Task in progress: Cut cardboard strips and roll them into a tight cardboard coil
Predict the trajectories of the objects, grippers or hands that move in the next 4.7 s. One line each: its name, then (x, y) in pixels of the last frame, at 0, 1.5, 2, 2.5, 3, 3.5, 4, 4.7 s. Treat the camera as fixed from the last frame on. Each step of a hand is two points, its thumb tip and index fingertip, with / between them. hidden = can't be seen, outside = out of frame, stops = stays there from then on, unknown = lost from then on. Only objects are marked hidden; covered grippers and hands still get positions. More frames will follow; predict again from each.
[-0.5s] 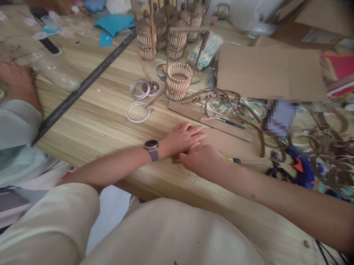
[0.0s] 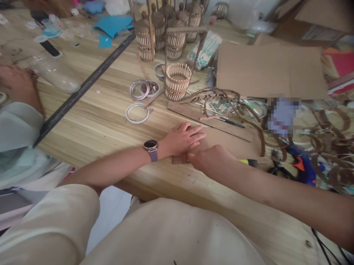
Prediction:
yellow and black utility knife: (246, 162) (213, 191) (213, 191) (213, 191) (206, 190) (267, 230) (275, 228) (280, 223)
long rectangular cardboard piece: (224, 141) (204, 139) (210, 134) (210, 136) (204, 146) (198, 155) (192, 161) (191, 162)
left hand: (198, 143)/(203, 135) (171, 139)/(184, 135) (179, 124)/(177, 124) (184, 135)/(173, 131) (188, 150)/(187, 145) (181, 161)/(190, 154) (183, 178)/(185, 165) (184, 178)/(201, 154)
right hand: (201, 158)/(194, 160) (248, 159)/(233, 152) (246, 143)/(242, 143) (248, 155)/(245, 154) (218, 195)/(214, 178) (257, 233)/(253, 216) (288, 242)/(262, 234) (275, 233)/(279, 213)

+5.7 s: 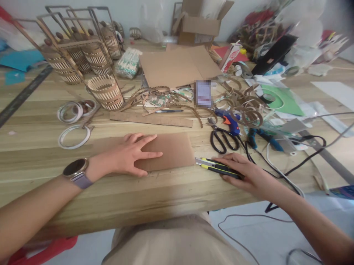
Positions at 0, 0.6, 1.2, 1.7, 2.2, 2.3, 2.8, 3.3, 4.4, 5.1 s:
yellow and black utility knife: (221, 169) (218, 173) (217, 173) (216, 170) (213, 160) (211, 156) (209, 160) (204, 162) (200, 147) (190, 157)
long rectangular cardboard piece: (145, 155) (146, 154) (145, 154) (145, 155) (149, 153) (150, 151) (150, 151) (150, 151) (154, 146) (155, 146)
left hand: (145, 172)/(161, 156) (146, 171)/(161, 159) (147, 171)/(160, 157) (149, 170)/(160, 156) (157, 166)/(164, 149) (159, 164)/(165, 147) (160, 164)/(166, 147) (161, 163)/(166, 146) (160, 150)/(166, 141) (159, 150)/(166, 140)
right hand: (224, 173)/(212, 161) (224, 178)/(210, 163) (220, 179)/(210, 163) (219, 176)/(210, 162) (212, 165)/(208, 151) (210, 161)/(208, 147) (209, 166)/(205, 152) (205, 167)/(201, 154) (201, 154)/(196, 142) (191, 164)/(188, 150)

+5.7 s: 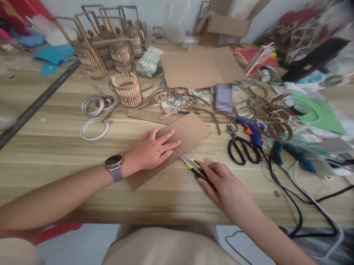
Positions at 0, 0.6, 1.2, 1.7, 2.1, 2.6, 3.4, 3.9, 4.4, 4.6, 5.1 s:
yellow and black utility knife: (198, 170) (195, 174) (186, 179) (179, 183) (170, 188) (166, 198) (161, 196) (158, 201) (153, 208) (163, 202) (176, 203)
long rectangular cardboard piece: (169, 147) (168, 148) (168, 147) (168, 147) (168, 147) (169, 146) (169, 146) (170, 146) (170, 146) (169, 147) (166, 129)
left hand: (172, 151)/(180, 143) (161, 162)/(168, 144) (161, 158)/(168, 143) (161, 156)/(168, 143) (161, 155)/(169, 143) (162, 156)/(169, 144) (162, 157)/(169, 144) (162, 158)/(169, 144) (162, 160)/(169, 144) (166, 171)/(170, 143) (153, 156)/(169, 123)
right hand: (199, 179)/(197, 163) (197, 181)/(195, 166) (189, 187)/(185, 170) (184, 192)/(181, 176) (177, 198)/(171, 181) (172, 202)/(167, 187) (167, 203)/(162, 190) (165, 207)/(161, 192) (165, 217)/(159, 201) (172, 210)/(165, 193) (191, 152)/(184, 146)

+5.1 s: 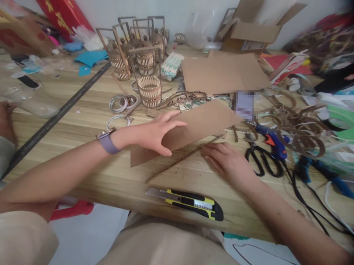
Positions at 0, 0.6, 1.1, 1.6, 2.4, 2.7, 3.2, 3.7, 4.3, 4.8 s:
long rectangular cardboard piece: (184, 130) (175, 134) stops
thin corrugated cardboard strip: (184, 158) (183, 165) (220, 125) (184, 120) (172, 104) (173, 94) (192, 108) (196, 113) (198, 108) (192, 123)
left hand: (168, 154)/(186, 125) (169, 138)/(174, 131) (209, 175)/(204, 183) (193, 153)/(191, 156) (190, 157)/(187, 159) (190, 158)/(188, 160) (192, 158)/(194, 161) (191, 160)/(187, 171) (185, 164)/(183, 172) (186, 158)/(183, 168)
right hand: (206, 156)/(199, 149) (224, 159)/(213, 155) (211, 137)/(208, 137) (198, 152)/(198, 155) (193, 161)/(189, 165) (194, 162)/(188, 166) (194, 162)/(193, 167) (196, 161)/(196, 167) (194, 162)/(194, 167) (192, 161)/(189, 157)

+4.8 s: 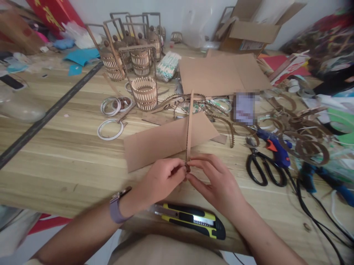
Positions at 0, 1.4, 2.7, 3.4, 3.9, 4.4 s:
right hand: (190, 172)/(187, 168) (196, 170)/(193, 174) (191, 171)/(188, 173) (190, 170)/(189, 171) (192, 169)/(191, 173) (194, 168)/(193, 172)

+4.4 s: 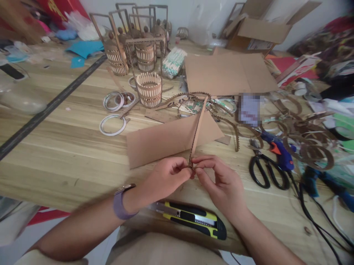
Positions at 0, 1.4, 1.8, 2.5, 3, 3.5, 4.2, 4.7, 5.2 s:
thin corrugated cardboard strip: (198, 130) (198, 131) (199, 131) (200, 130) (202, 132) (203, 136) stops
left hand: (191, 171)/(187, 179) (196, 168)/(200, 166) (193, 170)/(201, 171) (197, 166)/(201, 168) (199, 169)/(200, 170) (199, 171)/(202, 172) (199, 171)/(200, 176) (201, 166)/(199, 174) (202, 170)/(204, 171)

